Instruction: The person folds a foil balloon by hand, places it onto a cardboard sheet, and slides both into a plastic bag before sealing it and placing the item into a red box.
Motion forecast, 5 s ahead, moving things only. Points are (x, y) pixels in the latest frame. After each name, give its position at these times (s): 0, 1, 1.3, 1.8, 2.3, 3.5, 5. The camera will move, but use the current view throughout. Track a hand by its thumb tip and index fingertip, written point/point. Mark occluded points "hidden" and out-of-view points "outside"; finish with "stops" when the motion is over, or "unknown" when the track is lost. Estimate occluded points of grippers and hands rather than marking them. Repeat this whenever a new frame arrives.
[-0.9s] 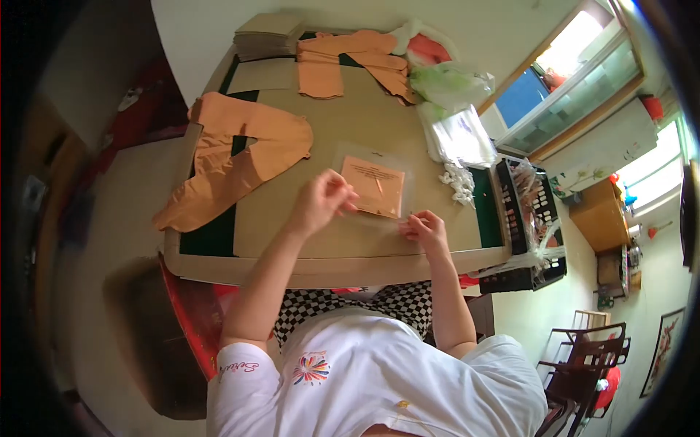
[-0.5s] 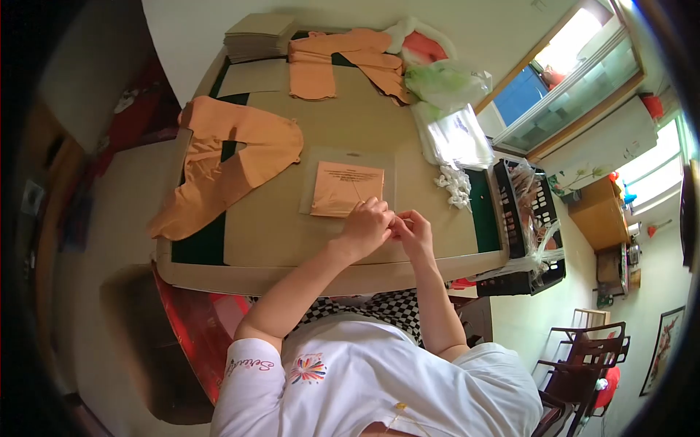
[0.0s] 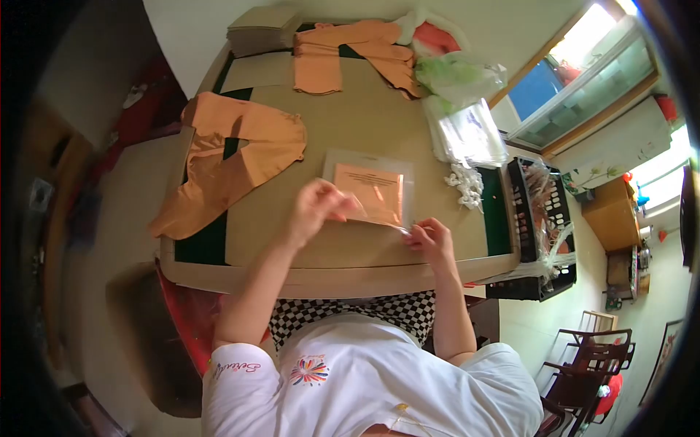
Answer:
clear plastic bag with folded orange item: (370, 192) (374, 206) (373, 205) (374, 206) (375, 205) (377, 204) hidden
left hand: (338, 194)/(339, 197) (235, 169)/(234, 155) (347, 258)/(348, 228) (342, 234)/(337, 233) (336, 229)/(336, 223) (367, 162)/(363, 150) (181, 365)/(178, 361)
right hand: (415, 225)/(415, 228) (425, 242)/(419, 231) (423, 243)/(421, 235) (419, 229)/(423, 227) (425, 223)/(427, 216) (422, 242)/(424, 221) (415, 214)/(408, 201)

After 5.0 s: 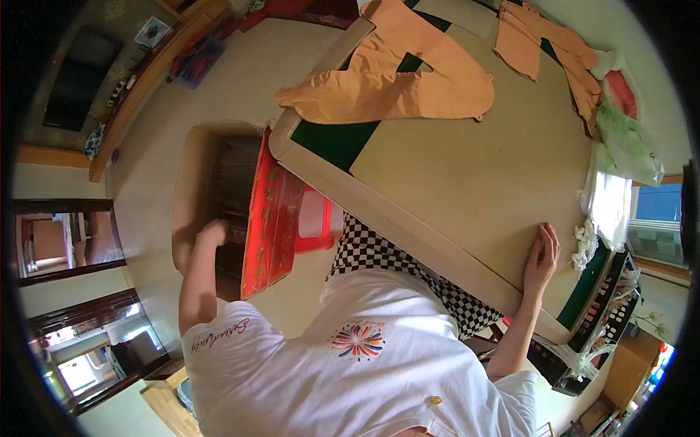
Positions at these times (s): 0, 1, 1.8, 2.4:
left hand: (227, 236)/(227, 230) (341, 136)/(354, 134) (453, 191)/(465, 183) (453, 191)/(464, 184)
right hand: (541, 241)/(543, 226) (551, 360)/(564, 357) (543, 436)/(558, 436) (527, 412)/outside

